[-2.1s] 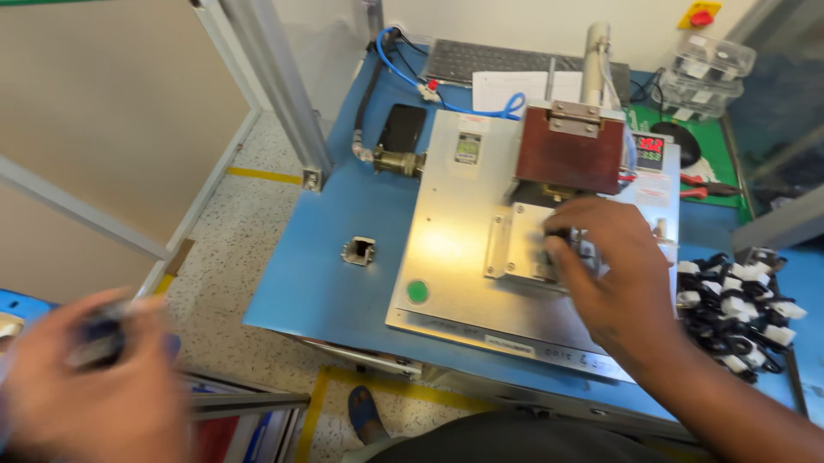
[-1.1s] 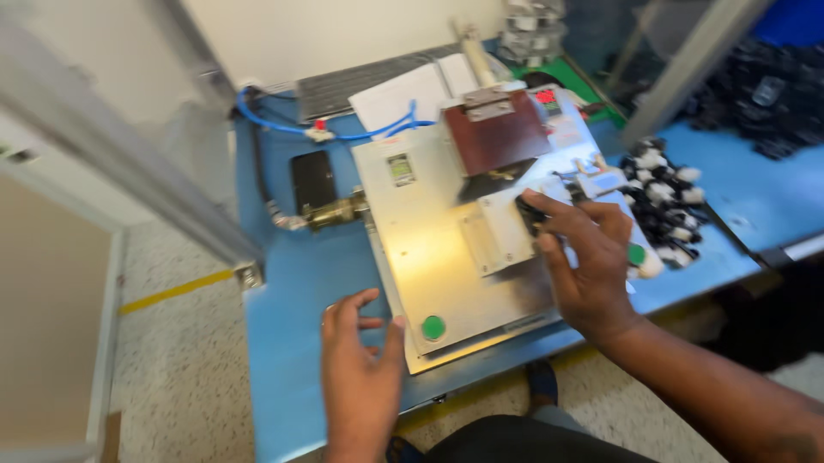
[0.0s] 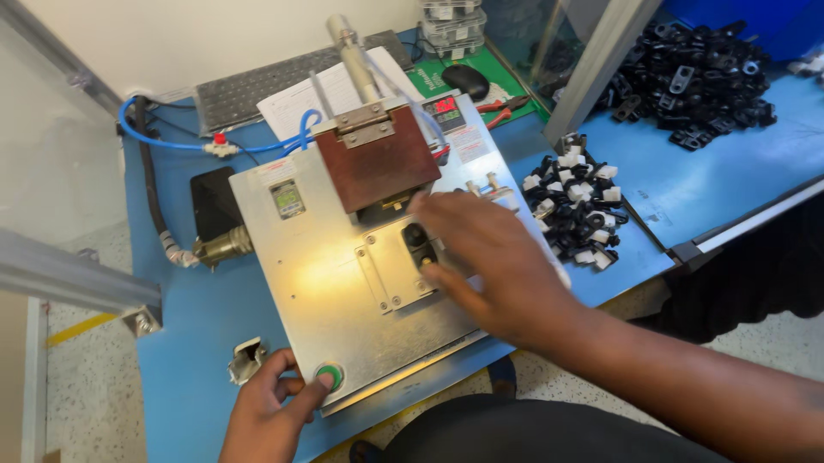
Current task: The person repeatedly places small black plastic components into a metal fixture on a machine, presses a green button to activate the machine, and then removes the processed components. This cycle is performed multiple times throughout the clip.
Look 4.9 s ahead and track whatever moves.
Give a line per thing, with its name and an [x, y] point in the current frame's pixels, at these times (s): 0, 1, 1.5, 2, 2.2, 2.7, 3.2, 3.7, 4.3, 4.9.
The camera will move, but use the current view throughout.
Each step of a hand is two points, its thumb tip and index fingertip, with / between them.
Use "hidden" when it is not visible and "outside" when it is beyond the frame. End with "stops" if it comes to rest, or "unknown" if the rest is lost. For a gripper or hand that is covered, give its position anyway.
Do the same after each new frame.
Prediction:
black plastic component with white clip: [420, 248] [420, 248] [420, 248] [420, 248] [424, 247] [255, 307] [303, 387] [295, 395] [296, 391] [310, 389]
black plastic component with white clip: hidden hidden hidden [587, 195] [577, 165] [428, 249] [426, 252] [426, 252] [426, 252] [418, 255]
left hand: [330, 374]/[320, 363] [330, 362]/[320, 354] [342, 362]/[324, 358] [450, 252]/[420, 217] [462, 239]/[441, 216] [239, 306]/[221, 297] [326, 384]/[324, 378] [337, 375]/[332, 368] [340, 385]/[328, 378] [326, 400]/[313, 379]
right hand: [435, 271]/[427, 207] [534, 276]/[537, 271] [557, 260]/[543, 252] [606, 193]/[590, 175] [604, 165]/[595, 147] [398, 257]/[404, 239] [437, 266]/[439, 224] [547, 282]/[546, 276] [521, 258]/[523, 219] [397, 270]/[392, 265]

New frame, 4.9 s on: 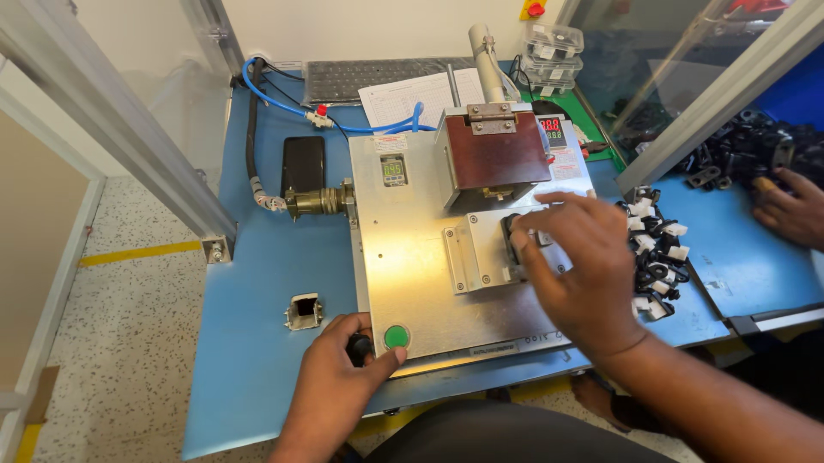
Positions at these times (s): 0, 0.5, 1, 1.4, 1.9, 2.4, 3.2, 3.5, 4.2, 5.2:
black plastic component with white clip: [359, 349] [351, 345] [344, 335] [334, 344] [339, 343] [329, 349] [361, 313] [456, 254] [316, 322] [315, 346]
black plastic component with white clip: [515, 239] [513, 235] [512, 243] [512, 243] [512, 243] [512, 243] [512, 243] [514, 242] [350, 316] [339, 336]
black plastic component with white clip: hidden hidden hidden hidden hidden hidden [634, 232] [659, 226] [514, 235] [501, 246]
left hand: [401, 352]/[386, 332] [397, 339]/[391, 333] [402, 330]/[393, 324] [399, 336]/[388, 330] [408, 335]/[393, 330] [401, 338]/[388, 331] [463, 293]/[440, 280] [554, 253]/[529, 225] [361, 304]/[353, 296] [402, 343]/[381, 336]
right hand: [521, 239]/[520, 232] [530, 227]/[526, 221] [619, 297]/[619, 294] [613, 295]/[611, 293] [618, 293]/[602, 283] [636, 296]/[609, 280] [660, 244]/[650, 217] [690, 233]/[685, 218] [499, 234]/[506, 221] [617, 300]/[608, 288]

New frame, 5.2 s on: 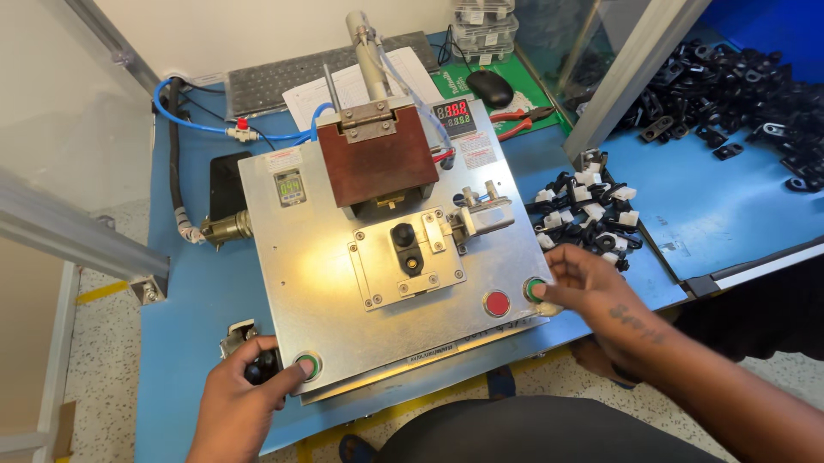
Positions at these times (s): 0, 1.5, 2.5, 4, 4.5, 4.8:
black plastic component with white clip: [256, 372] [245, 378] [251, 371] [261, 356] [384, 243] [279, 234]
black plastic component with white clip: [269, 361] [281, 364] [271, 362] [258, 354] [383, 243] [306, 222]
black plastic component with white clip: [407, 248] [407, 250] [401, 246] [401, 246] [408, 244] [340, 223]
black plastic component with white clip: hidden hidden hidden [601, 214] [562, 174] [407, 251]
left hand: [312, 365]/[300, 358] [296, 365]/[294, 359] [307, 354]/[300, 349] [315, 325]/[301, 332] [426, 236]/[404, 215] [328, 232]/[305, 217]
right hand: [529, 289]/[529, 274] [368, 243]/[368, 239] [521, 285]/[520, 272] [596, 221]/[613, 221] [572, 171]/[576, 160] [399, 232]/[402, 209]

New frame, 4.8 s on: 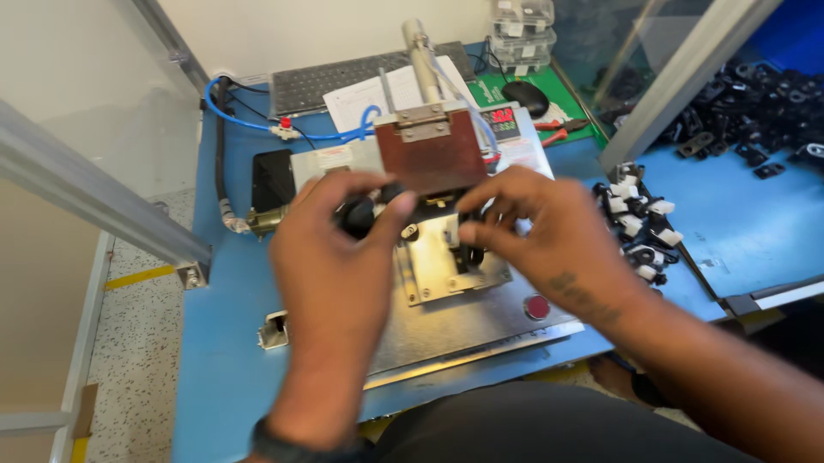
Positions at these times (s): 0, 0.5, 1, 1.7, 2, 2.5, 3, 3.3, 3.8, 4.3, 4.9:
black plastic component with white clip: [357, 216] [277, 376] [297, 360] [301, 358] [301, 354] [297, 353] [309, 361] outside hidden hidden hidden
black plastic component with white clip: [364, 208] [289, 366] [308, 351] [312, 352] [313, 349] [309, 347] [320, 354] outside hidden hidden hidden
black plastic component with white clip: [399, 211] [310, 357] [316, 347] [318, 347] [319, 345] [313, 343] [326, 347] outside hidden hidden hidden
black plastic component with white clip: [466, 242] [449, 247] [458, 238] [455, 246] [456, 242] [461, 241] [461, 241] [461, 241] [439, 250] [432, 251] [446, 244]
left hand: [404, 217]/[381, 201] [325, 350]/[313, 344] [352, 346]/[338, 345] [353, 346]/[338, 346] [351, 348]/[339, 347] [350, 344]/[337, 343] [350, 350]/[339, 348] [72, 425]/[42, 422] outside/[54, 455] [295, 362]/[297, 342] [342, 343]/[336, 334]
right hand: [471, 221]/[474, 199] [426, 238]/[425, 221] [535, 332]/[530, 300] [478, 278]/[463, 252] [480, 280]/[460, 245] [577, 294]/[581, 283] [577, 290]/[581, 278] [490, 264]/[488, 228] [430, 267]/[425, 264] [410, 248]/[402, 241] [557, 295]/[564, 289]

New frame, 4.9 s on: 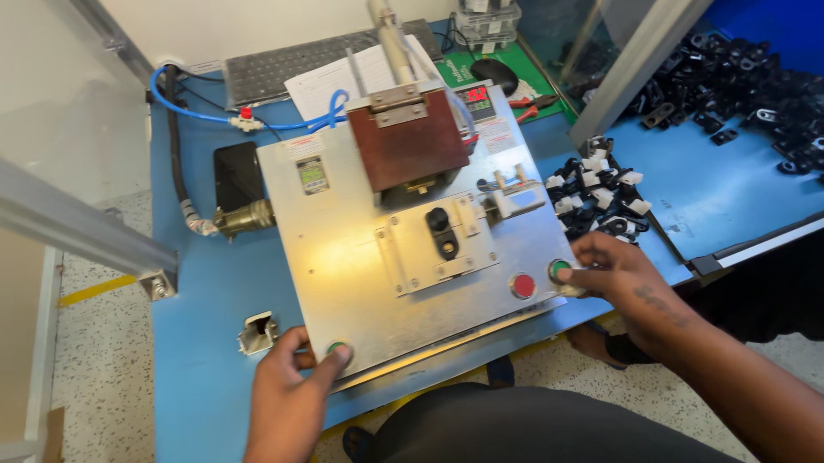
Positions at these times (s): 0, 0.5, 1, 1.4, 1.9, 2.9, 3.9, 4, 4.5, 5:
black plastic component with white clip: [442, 233] [442, 233] [442, 233] [447, 239] [334, 272] [302, 381] [311, 380] [308, 383] [309, 375] [309, 369]
black plastic component with white clip: hidden hidden [583, 214] [580, 185] [464, 235] [439, 242] [440, 248] [435, 249] [437, 243] [446, 241]
left hand: [347, 349]/[338, 340] [353, 349]/[336, 348] [394, 298]/[359, 274] [463, 246]/[437, 221] [314, 278]/[294, 267] [357, 365]/[347, 360] [349, 390]/[322, 367] [346, 392]/[319, 369] [337, 380]/[326, 361] [348, 360]/[341, 350]
right hand: [558, 275]/[564, 269] [580, 262]/[568, 249] [594, 219]/[606, 212] [604, 185]/[589, 173] [440, 242]/[433, 220] [575, 277]/[567, 263] [428, 276]/[421, 268] [424, 269]/[415, 265] [433, 250]/[414, 255] [556, 271]/[563, 258]

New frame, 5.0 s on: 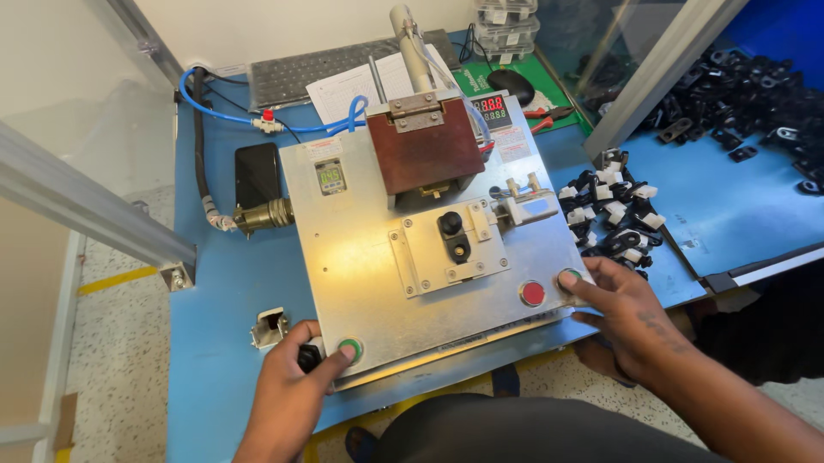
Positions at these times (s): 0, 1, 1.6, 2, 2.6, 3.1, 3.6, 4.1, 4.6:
black plastic component with white clip: [310, 356] [310, 362] [423, 239] [305, 236] [290, 367] [295, 373] [301, 361] [325, 345] [331, 340]
black plastic component with white clip: [453, 237] [453, 237] [455, 241] [343, 229] [307, 358] [310, 364] [315, 356] [336, 342] [342, 336]
black plastic component with white clip: hidden hidden [587, 172] [456, 248] [450, 243] [552, 329] [451, 240] [469, 230] [488, 220]
left hand: [350, 348]/[343, 338] [358, 343]/[340, 340] [481, 236]/[462, 210] [347, 238]/[322, 226] [333, 353]/[315, 351] [350, 354]/[334, 356] stops
right hand: [559, 275]/[568, 262] [580, 261]/[571, 259] [598, 166]/[586, 158] [453, 237]/[450, 216] [441, 239]/[441, 220] [539, 310]/[517, 292] [430, 236]/[431, 220] [455, 228]/[459, 218] [483, 213]/[482, 204]

